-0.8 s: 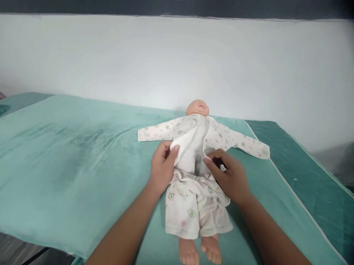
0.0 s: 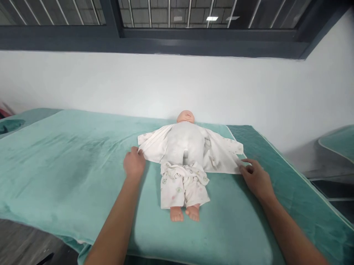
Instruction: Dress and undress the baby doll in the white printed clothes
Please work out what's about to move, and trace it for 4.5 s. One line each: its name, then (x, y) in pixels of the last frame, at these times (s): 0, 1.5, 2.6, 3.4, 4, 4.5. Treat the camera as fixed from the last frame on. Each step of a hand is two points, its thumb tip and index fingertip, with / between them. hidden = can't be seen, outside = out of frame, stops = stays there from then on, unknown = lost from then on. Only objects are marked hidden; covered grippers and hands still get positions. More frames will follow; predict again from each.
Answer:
left hand: (140, 151)/(139, 152) (170, 159)/(168, 162) (173, 169)/(168, 168) (171, 157)/(168, 159) (168, 155)/(166, 156) (168, 154)/(166, 157)
right hand: (241, 166)/(242, 162) (204, 168)/(205, 170) (194, 182)/(193, 173) (197, 166)/(199, 175) (197, 168)/(207, 173) (201, 161)/(206, 168)

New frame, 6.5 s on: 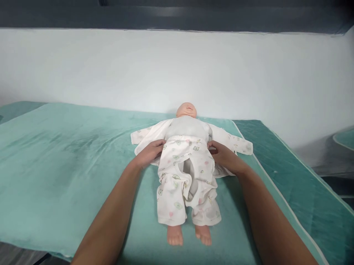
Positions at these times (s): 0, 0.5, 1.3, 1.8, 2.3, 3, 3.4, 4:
left hand: (170, 146)/(171, 148) (169, 153)/(171, 148) (168, 144)/(166, 146) (170, 142)/(165, 144) (171, 143)/(168, 143) (168, 144)/(166, 140) (173, 144)/(173, 142) (173, 133)/(169, 136)
right hand: (203, 158)/(206, 152) (207, 152)/(208, 150) (198, 147)/(207, 147) (199, 148)/(203, 144) (201, 150)/(205, 145) (208, 144)/(209, 141) (203, 147)/(204, 142) (199, 138)/(204, 142)

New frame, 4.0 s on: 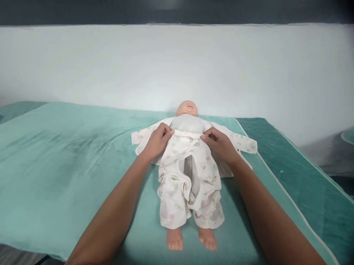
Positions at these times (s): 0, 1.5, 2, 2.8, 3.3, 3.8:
white printed baby pants: (190, 177) (190, 170) (192, 165) (190, 167) (190, 166) (191, 164)
left hand: (174, 132)/(170, 135) (178, 120)/(175, 125) (176, 115)/(172, 119) (173, 128)/(180, 120) (172, 144)/(175, 129) (171, 139)/(170, 135)
right hand: (202, 137)/(207, 141) (195, 122)/(198, 126) (196, 116)/(199, 122) (200, 125)/(193, 120) (205, 143)/(204, 135) (204, 147)/(200, 140)

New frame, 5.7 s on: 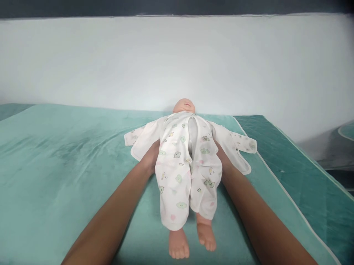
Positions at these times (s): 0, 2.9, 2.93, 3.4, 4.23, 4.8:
white printed baby pants: (189, 166) hidden hidden (189, 176) (185, 171) (186, 171)

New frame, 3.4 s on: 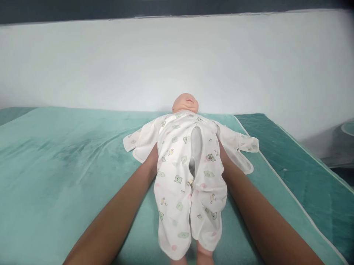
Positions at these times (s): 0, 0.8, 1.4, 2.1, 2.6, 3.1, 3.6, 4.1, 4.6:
white printed baby pants: (190, 177) (186, 172) (187, 172) (186, 173) (186, 175) (187, 173) (185, 174) (186, 169) (185, 169)
right hand: (205, 135)/(199, 137) (202, 139)/(200, 134) (201, 140)/(198, 135) (210, 130)/(209, 128) (196, 123)/(197, 126) (194, 117)/(197, 121) (198, 122)/(191, 121) (216, 170)/(213, 152) (185, 230)/(180, 222)

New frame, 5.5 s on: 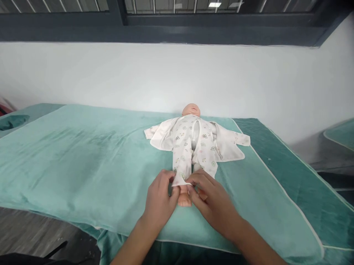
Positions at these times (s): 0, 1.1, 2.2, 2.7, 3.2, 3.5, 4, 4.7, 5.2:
white printed baby pants: (193, 148) (195, 148) (196, 159) (194, 159) (198, 157) (195, 154) (195, 155) (196, 159) (196, 159)
left hand: (173, 185)/(176, 178) (204, 194)/(209, 184) (189, 206)/(192, 199) (171, 176)/(175, 172) (181, 153)/(188, 149) (185, 150)/(187, 141) (181, 150)/(181, 151) (167, 151)/(171, 153) (158, 146)/(152, 143)
right hand: (191, 187)/(187, 188) (213, 192)/(208, 186) (227, 207)/(226, 212) (211, 165)/(204, 159) (208, 162)/(204, 160) (203, 159)/(198, 152) (204, 158)/(198, 151) (234, 149)/(233, 148) (217, 126)/(218, 129)

